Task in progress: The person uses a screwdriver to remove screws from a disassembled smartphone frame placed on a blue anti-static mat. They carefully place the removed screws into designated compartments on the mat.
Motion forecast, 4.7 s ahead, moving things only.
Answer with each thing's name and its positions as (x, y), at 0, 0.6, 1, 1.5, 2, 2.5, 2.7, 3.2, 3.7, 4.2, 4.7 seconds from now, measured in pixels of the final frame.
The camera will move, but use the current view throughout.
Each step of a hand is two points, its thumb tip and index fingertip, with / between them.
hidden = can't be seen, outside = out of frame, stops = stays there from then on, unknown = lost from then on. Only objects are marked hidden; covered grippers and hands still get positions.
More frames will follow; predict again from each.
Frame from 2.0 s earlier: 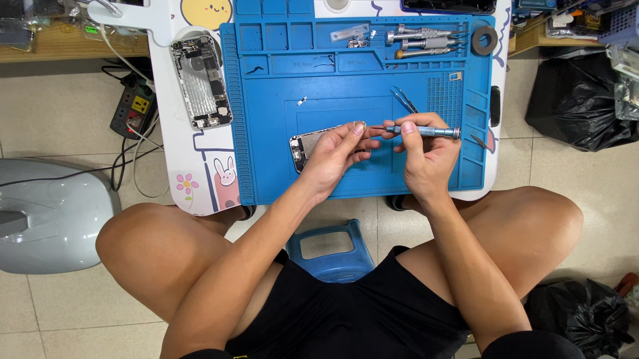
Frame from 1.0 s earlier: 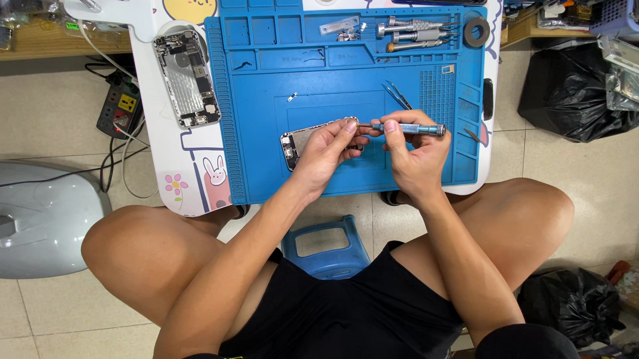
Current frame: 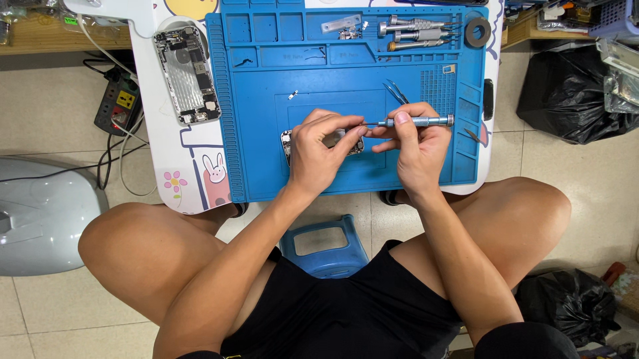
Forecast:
blue precision screwdriver: (413, 122) (414, 121) (414, 123) (410, 118) (406, 114) (391, 114) (388, 114) (385, 115) (383, 115) (376, 113) (368, 110)
left hand: (362, 126)/(363, 119) (361, 126)/(363, 121) (362, 128)/(364, 122) (363, 130)/(364, 123) (346, 141)/(343, 124) (343, 144)/(342, 128) stops

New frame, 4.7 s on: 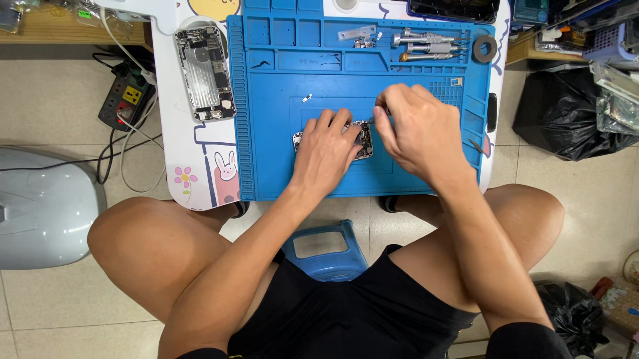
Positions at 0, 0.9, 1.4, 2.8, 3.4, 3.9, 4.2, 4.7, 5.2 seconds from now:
right hand: (374, 105)/(383, 107) (382, 122)/(385, 119) (383, 122)/(389, 119) (381, 121)/(385, 116) (380, 119)/(386, 116) (381, 122)/(387, 119) (379, 124)/(387, 122) (372, 122)/(389, 123) (379, 125)/(384, 126)

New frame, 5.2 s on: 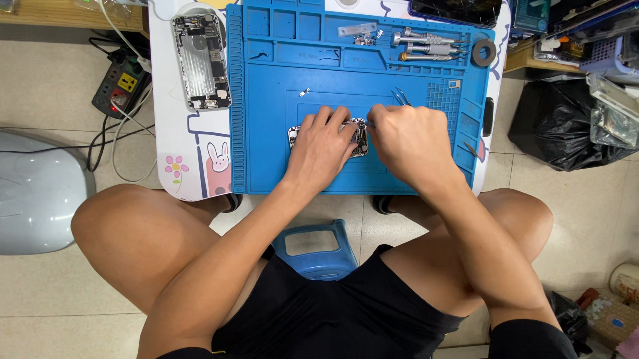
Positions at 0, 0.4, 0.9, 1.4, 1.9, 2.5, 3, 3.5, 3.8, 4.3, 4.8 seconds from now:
blue precision screwdriver: hidden hidden (395, 119) (427, 100) (426, 103) (421, 103) (416, 106) (413, 105) (412, 106) (409, 108) (406, 108)
left hand: (353, 144)/(352, 130) (354, 144)/(352, 129) (353, 146)/(354, 129) (354, 146)/(358, 129) (317, 102)/(318, 98) (308, 96)/(309, 94) (307, 92)/(307, 91) (277, 82)/(278, 78) (279, 82)/(279, 78) (276, 81)/(270, 77) (275, 84)/(270, 80)
right hand: (378, 121)/(383, 121) (382, 122)/(384, 120) (388, 121)/(390, 117) (415, 97)/(419, 85) (415, 98)/(418, 88) (411, 99)/(413, 94) (406, 103)/(406, 98) (404, 103)/(404, 98) (403, 104)/(402, 99) (400, 105)/(398, 99) (396, 106)/(396, 101)

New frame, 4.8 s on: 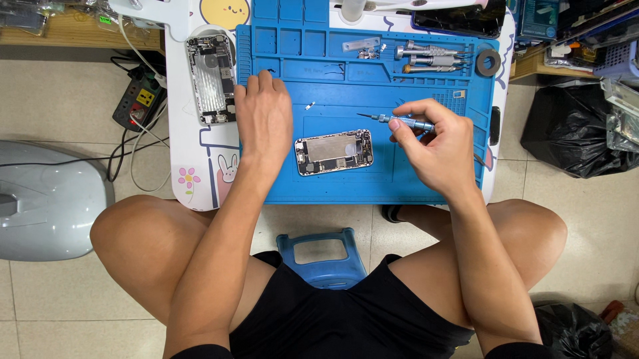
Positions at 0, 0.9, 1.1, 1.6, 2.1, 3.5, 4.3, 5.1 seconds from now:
blue precision screwdriver: (403, 123) (402, 123) (402, 123) (404, 122) (428, 120) (418, 119) (411, 122) (411, 122)
left hand: (279, 100)/(274, 96) (281, 100)/(280, 100) (282, 97)/(279, 97) (289, 99)/(294, 100) (362, 129)/(370, 135) (346, 114)/(358, 118) (356, 119)/(369, 128) (359, 121)/(369, 126)

